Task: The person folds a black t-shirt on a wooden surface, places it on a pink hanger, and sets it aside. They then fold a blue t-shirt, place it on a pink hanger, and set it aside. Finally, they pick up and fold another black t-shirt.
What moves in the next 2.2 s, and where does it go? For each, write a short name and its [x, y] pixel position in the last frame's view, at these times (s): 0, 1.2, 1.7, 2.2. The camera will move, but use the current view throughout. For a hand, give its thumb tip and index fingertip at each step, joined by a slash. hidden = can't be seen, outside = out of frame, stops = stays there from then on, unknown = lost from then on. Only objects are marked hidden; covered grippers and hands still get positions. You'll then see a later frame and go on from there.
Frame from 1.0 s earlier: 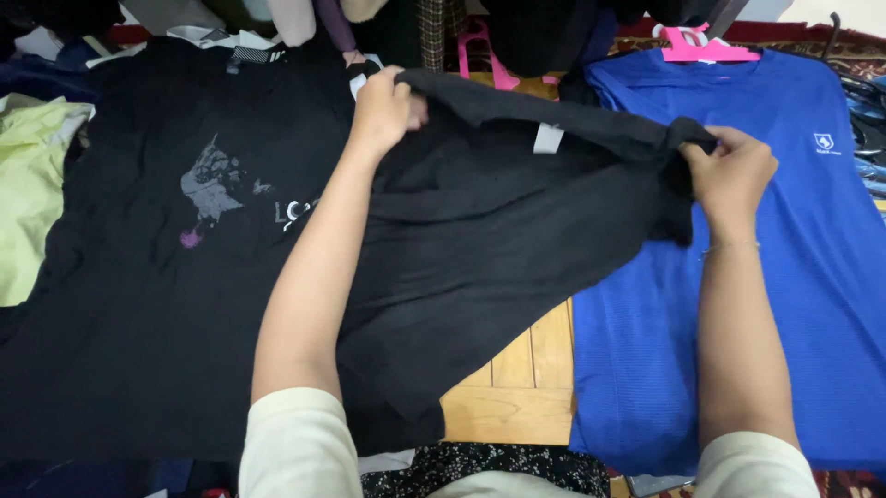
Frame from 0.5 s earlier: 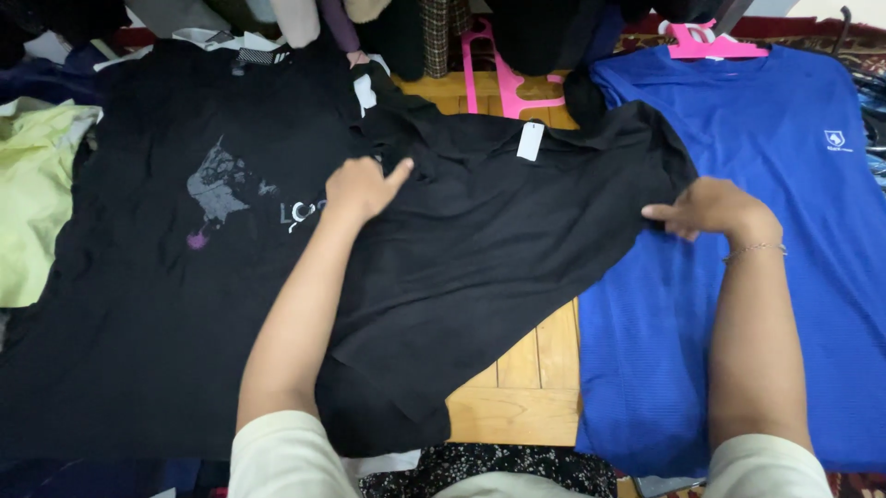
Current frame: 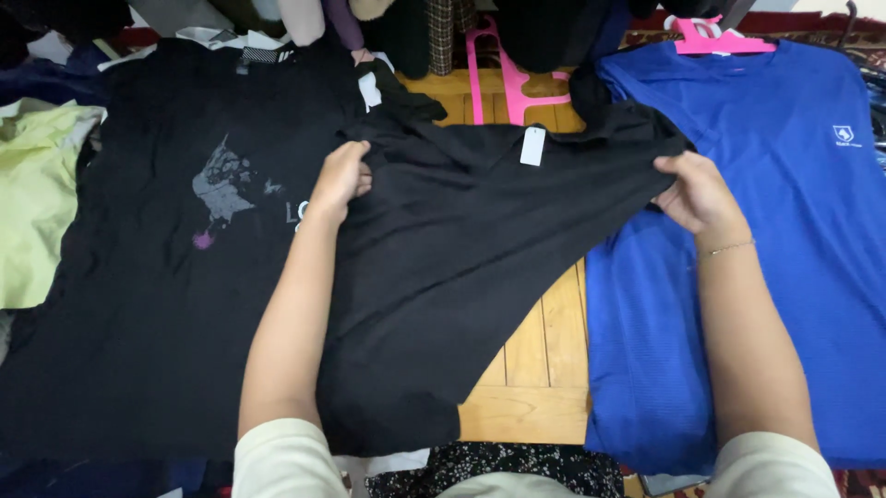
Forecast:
plain black t-shirt with white tag: [478, 228] [520, 227] [511, 211] [510, 158]
left hand: [366, 145]/[363, 156] [428, 174]/[422, 184] [379, 88]/[383, 69] [305, 98]/[314, 74]
right hand: [656, 164]/[649, 152] [702, 181]/[692, 150] [699, 129]/[703, 100] [758, 104]/[760, 82]

